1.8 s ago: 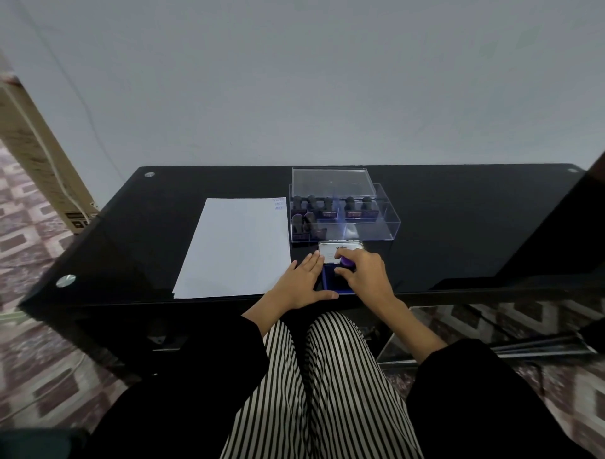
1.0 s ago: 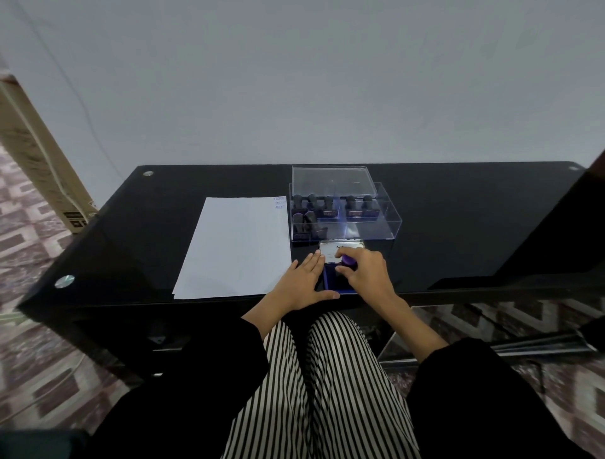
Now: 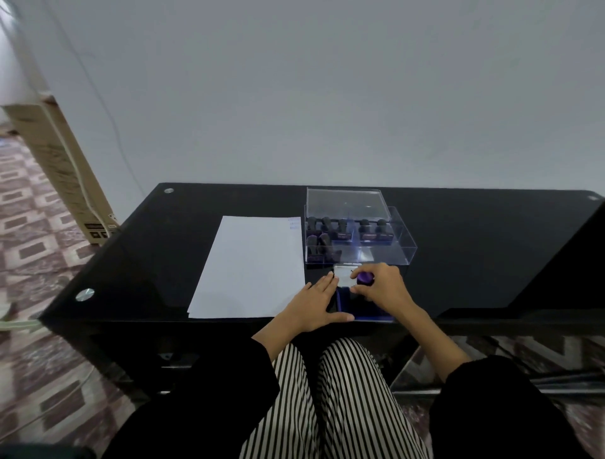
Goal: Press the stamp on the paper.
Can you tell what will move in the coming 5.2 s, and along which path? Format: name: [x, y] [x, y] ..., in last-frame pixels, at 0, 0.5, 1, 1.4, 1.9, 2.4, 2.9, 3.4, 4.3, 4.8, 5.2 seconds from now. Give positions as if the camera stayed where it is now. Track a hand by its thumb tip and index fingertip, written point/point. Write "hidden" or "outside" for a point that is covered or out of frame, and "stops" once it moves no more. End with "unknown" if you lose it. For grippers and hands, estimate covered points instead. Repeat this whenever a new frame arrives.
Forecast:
purple-topped black rubber stamp: [364, 283] [317, 205] [293, 210] [294, 222] [295, 223] [294, 226] [295, 225] [294, 225] [304, 202] [333, 210] [344, 230]
left hand: [352, 314]/[337, 272] [279, 218]/[288, 210] [288, 240]/[272, 222] [287, 241]/[272, 222] [288, 242]/[272, 222] [288, 241]/[272, 222] [288, 241]/[272, 223] [288, 241]/[272, 222] [286, 240]/[271, 224] [289, 232]/[283, 223] [337, 234]/[331, 215]
right hand: [350, 289]/[352, 276] [312, 198]/[310, 195] [283, 200]/[285, 196] [284, 212]/[286, 208] [284, 215]/[287, 211] [283, 215]/[287, 212] [284, 214]/[287, 212] [284, 214]/[287, 212] [292, 194]/[294, 193] [325, 199]/[327, 196] [334, 222]/[343, 213]

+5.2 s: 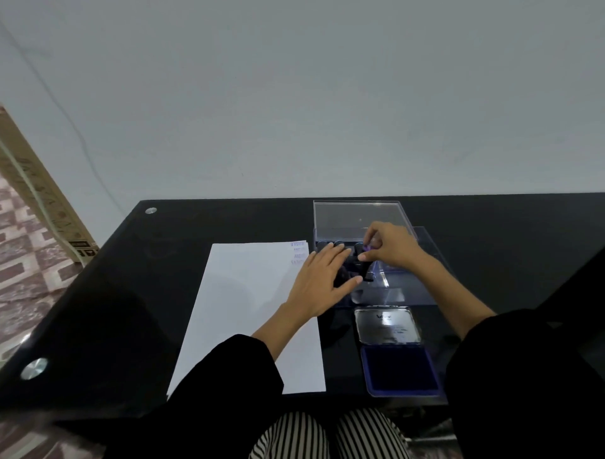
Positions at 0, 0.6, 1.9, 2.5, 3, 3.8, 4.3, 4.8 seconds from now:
purple-topped black rubber stamp: [365, 262] [370, 273] hidden hidden [370, 290] stops
purple-topped black rubber stamp: hidden hidden hidden [361, 271] [390, 307] [417, 345] [414, 355] [412, 351]
left hand: [361, 275]/[349, 246] [364, 284]/[346, 249] [363, 283]/[347, 250] [362, 307]/[339, 256] [370, 366]/[355, 305] [391, 391]/[363, 325] stops
right hand: [355, 257]/[365, 245] [359, 267]/[363, 257] [344, 265]/[354, 262] [347, 257]/[358, 248] [375, 305]/[385, 290] [403, 351]/[404, 335] [407, 358]/[405, 334] [405, 353]/[405, 333]

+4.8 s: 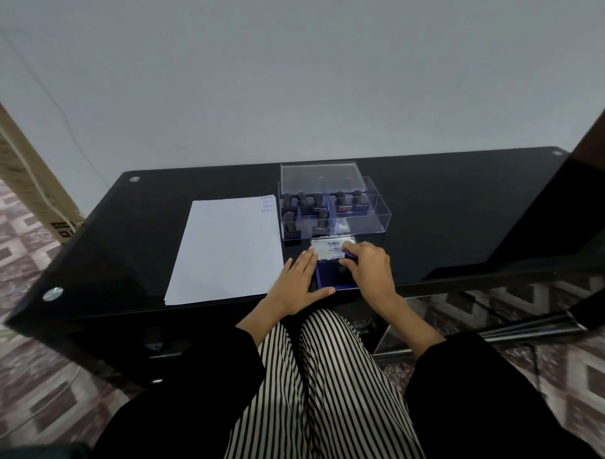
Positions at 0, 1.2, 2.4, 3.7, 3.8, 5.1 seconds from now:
purple-topped black rubber stamp: [350, 258] [351, 263] [324, 200] [265, 202] stops
left hand: [334, 287]/[316, 248] [333, 286]/[316, 249] [273, 200]/[273, 188] [263, 228]/[246, 208] stops
right hand: [342, 257]/[344, 245] [344, 263]/[344, 248] [315, 198]/[318, 188] [260, 193]/[260, 193] stops

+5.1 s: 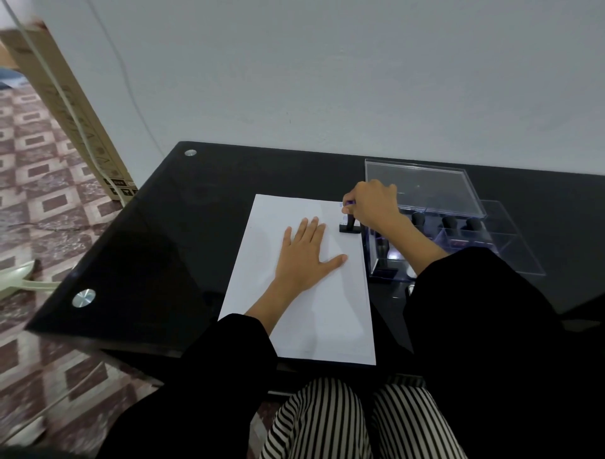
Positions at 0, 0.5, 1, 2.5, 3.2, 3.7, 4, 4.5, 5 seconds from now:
purple-topped black rubber stamp: [351, 219] [350, 219] [350, 220] [422, 241] [412, 247] hidden hidden hidden [413, 263]
purple-topped black rubber stamp: [382, 255] [382, 255] [382, 255] hidden hidden hidden [398, 248] [391, 244] [465, 278]
left hand: [343, 252]/[321, 219] [343, 252]/[321, 218] [343, 252]/[321, 219] [415, 270]/[392, 221] [412, 274]/[389, 216] [410, 275]/[388, 214] [409, 275]/[388, 214] [402, 275]/[382, 212] [436, 338]/[421, 263]
right hand: [346, 201]/[346, 202] [345, 204]/[347, 203] [345, 204]/[348, 203] [404, 232]/[415, 226] [402, 233]/[410, 231] [398, 250]/[399, 237] [389, 233]/[397, 232] [378, 238]/[387, 230] [451, 275]/[457, 253]

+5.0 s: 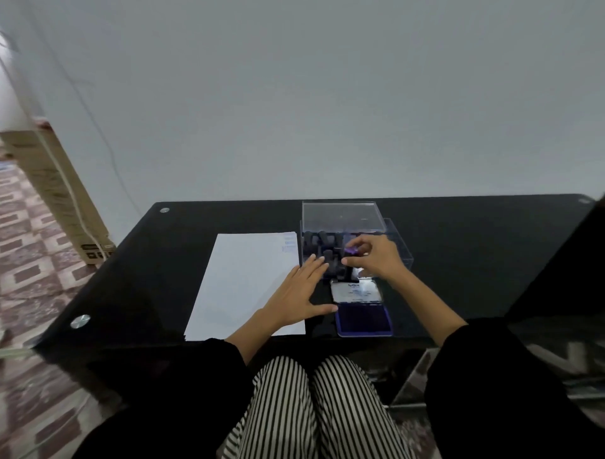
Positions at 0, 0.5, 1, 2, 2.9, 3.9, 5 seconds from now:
purple-topped black rubber stamp: [349, 261] [365, 305] [361, 309] [363, 313] [361, 310] [358, 285] [290, 243]
left hand: [339, 304]/[328, 259] [346, 337]/[329, 292] [351, 333]/[334, 294] [351, 333]/[334, 294] [350, 332]/[333, 294] [336, 286]/[329, 268] [282, 266]/[268, 246]
right hand: [341, 261]/[346, 248] [358, 310]/[360, 293] [357, 309]/[356, 293] [360, 317]/[359, 310] [360, 313]/[357, 304] [353, 284]/[350, 277] [284, 237]/[285, 229]

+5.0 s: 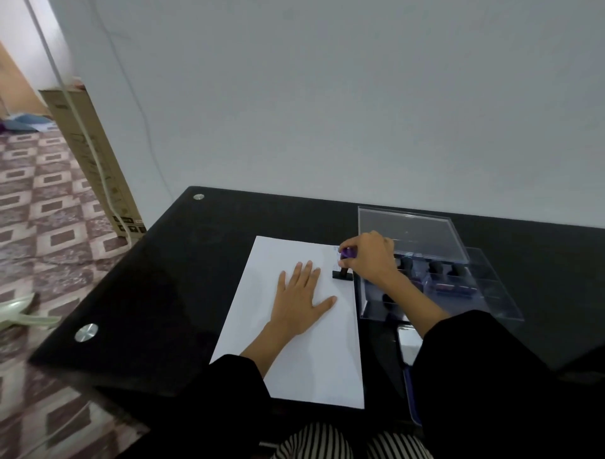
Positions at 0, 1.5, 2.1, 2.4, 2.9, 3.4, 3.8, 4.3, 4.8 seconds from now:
purple-topped black rubber stamp: [345, 265] [342, 270] [341, 269] [349, 258] [386, 257] [379, 284] [373, 286] [372, 296] [372, 296]
left hand: [333, 294]/[316, 263] [334, 295]/[316, 262] [333, 295]/[316, 263] [334, 295]/[316, 263] [357, 293]/[344, 259] [377, 300]/[366, 264] [376, 300]/[367, 262] [396, 273]/[387, 242] [413, 275]/[395, 233]
right hand: [339, 257]/[340, 245] [340, 261]/[340, 251] [338, 257]/[339, 250] [347, 249]/[348, 241] [379, 250]/[380, 243] [370, 288]/[371, 272] [364, 282]/[368, 272] [403, 246]/[404, 244] [403, 250]/[413, 247]

